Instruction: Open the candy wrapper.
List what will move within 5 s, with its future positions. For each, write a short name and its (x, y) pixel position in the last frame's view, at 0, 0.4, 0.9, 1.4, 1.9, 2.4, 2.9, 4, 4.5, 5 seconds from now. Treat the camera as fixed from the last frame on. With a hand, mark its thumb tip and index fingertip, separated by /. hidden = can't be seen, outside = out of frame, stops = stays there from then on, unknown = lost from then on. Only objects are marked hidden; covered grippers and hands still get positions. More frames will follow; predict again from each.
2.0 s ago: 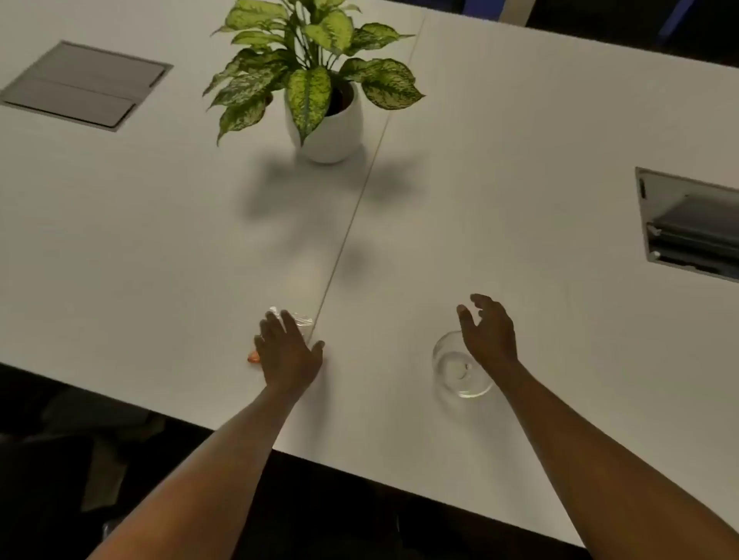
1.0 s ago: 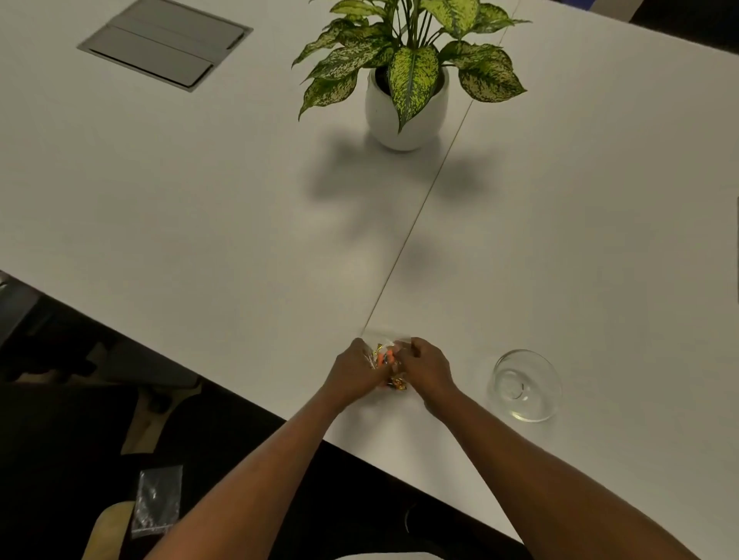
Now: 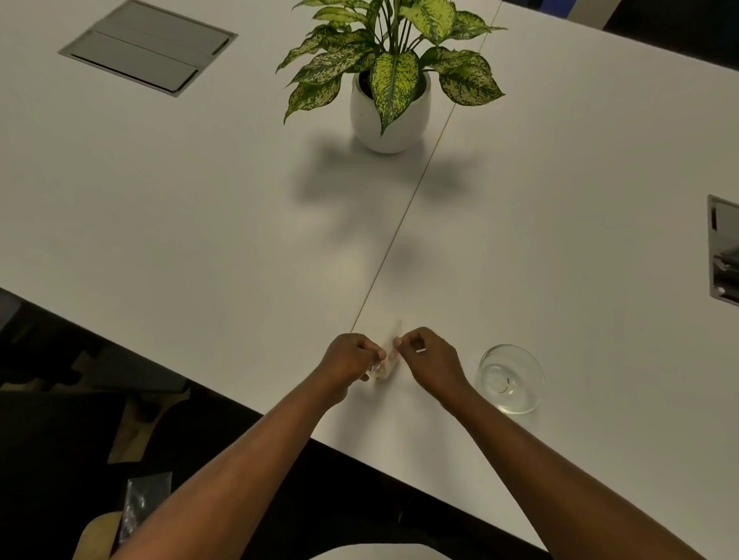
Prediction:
small clear plastic bag: (388, 353) (390, 354) (392, 355) (392, 359) (395, 363) (396, 366) (399, 367) (398, 366) (398, 361) (397, 359)
bunch of orange and gold candies: (383, 366) (387, 368) (391, 369) (390, 366) hidden hidden hidden hidden hidden (396, 355)
left hand: (378, 357)/(379, 361) (395, 364)/(382, 366) (393, 353)/(389, 362) (387, 360)/(386, 365) (396, 355)/(392, 368) (386, 358)/(391, 370) (397, 346)/(395, 363) (392, 348)/(388, 355) (398, 346)/(385, 356) (387, 356)/(385, 364)
right hand: (398, 339)/(402, 345) (398, 348)/(395, 357) (396, 343)/(396, 358) (404, 348)/(400, 356) (403, 352)/(399, 362) (404, 353)/(407, 365) (403, 345)/(404, 365) (411, 345)/(412, 361) (412, 343)/(416, 358) (411, 354)/(415, 373)

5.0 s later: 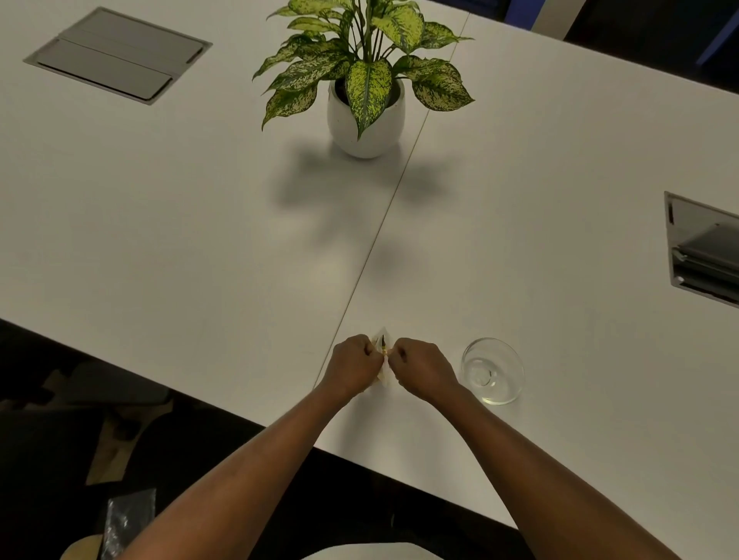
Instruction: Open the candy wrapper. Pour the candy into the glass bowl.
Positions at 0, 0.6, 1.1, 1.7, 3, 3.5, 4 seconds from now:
small clear plastic bag: (382, 357) (384, 353) (400, 349) (432, 361) (477, 369) (473, 368) (472, 361)
bunch of orange and gold candies: (381, 352) (378, 354) (393, 352) (419, 371) (459, 369) (466, 370) (472, 364)
left hand: (372, 354)/(370, 363) (364, 355)/(356, 362) (392, 345)/(385, 353) (414, 342)/(428, 364) (439, 366)/(447, 370) (434, 362)/(440, 366) (433, 358)/(436, 362)
right hand: (395, 351)/(400, 370) (409, 347)/(416, 363) (383, 370)/(395, 353) (463, 348)/(454, 361) (510, 353)/(508, 374) stops

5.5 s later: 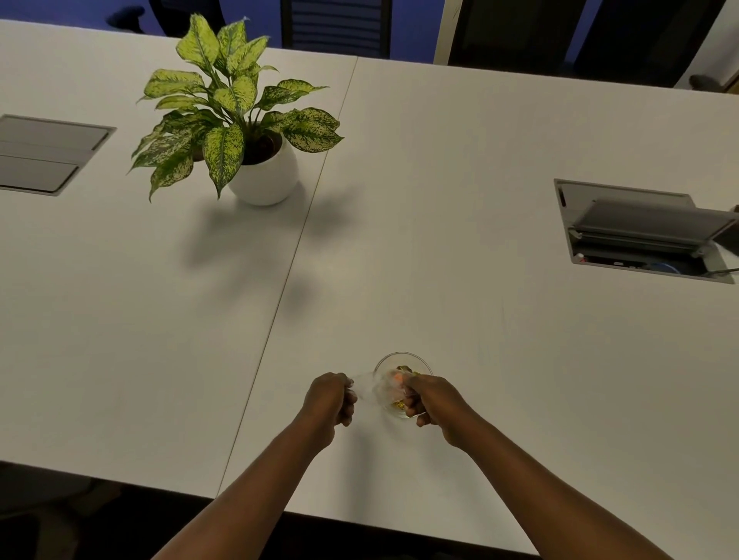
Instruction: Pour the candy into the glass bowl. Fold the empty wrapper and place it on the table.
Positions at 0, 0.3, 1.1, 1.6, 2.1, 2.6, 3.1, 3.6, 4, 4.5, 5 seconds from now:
small clear plastic bag: (379, 389) (373, 391) (298, 391) (243, 377) (249, 377) (249, 377) (230, 382) (230, 382) (230, 382) (230, 382) hidden
bunch of orange and gold candies: (402, 386) (402, 386) (402, 386) (402, 386) (402, 386) (402, 386) (402, 386) (400, 386) (405, 356) (417, 255) (425, 202)
small glass bowl: (403, 384) (403, 384) (403, 384) (403, 384) (403, 384) (403, 384) (403, 384) (402, 384) (407, 354) (419, 249) (427, 195)
left hand: (346, 388)/(350, 388) (333, 385)/(339, 389) (252, 402)/(256, 404) (209, 401)/(192, 384) (238, 404)/(214, 376) (242, 395)/(218, 368) (356, 380)/(338, 351) (385, 390)/(371, 352) (388, 362)/(380, 318) (404, 257)/(399, 218) (410, 201)/(410, 171)
right hand: (402, 378)/(406, 395) (403, 380)/(404, 387) (330, 374)/(320, 373) (269, 357)/(259, 361) (271, 355)/(261, 358) (290, 336)/(298, 330) (407, 354)/(419, 342) (423, 391)/(427, 371) (426, 360)/(433, 328) (437, 259)/(447, 229) (442, 202)/(450, 181)

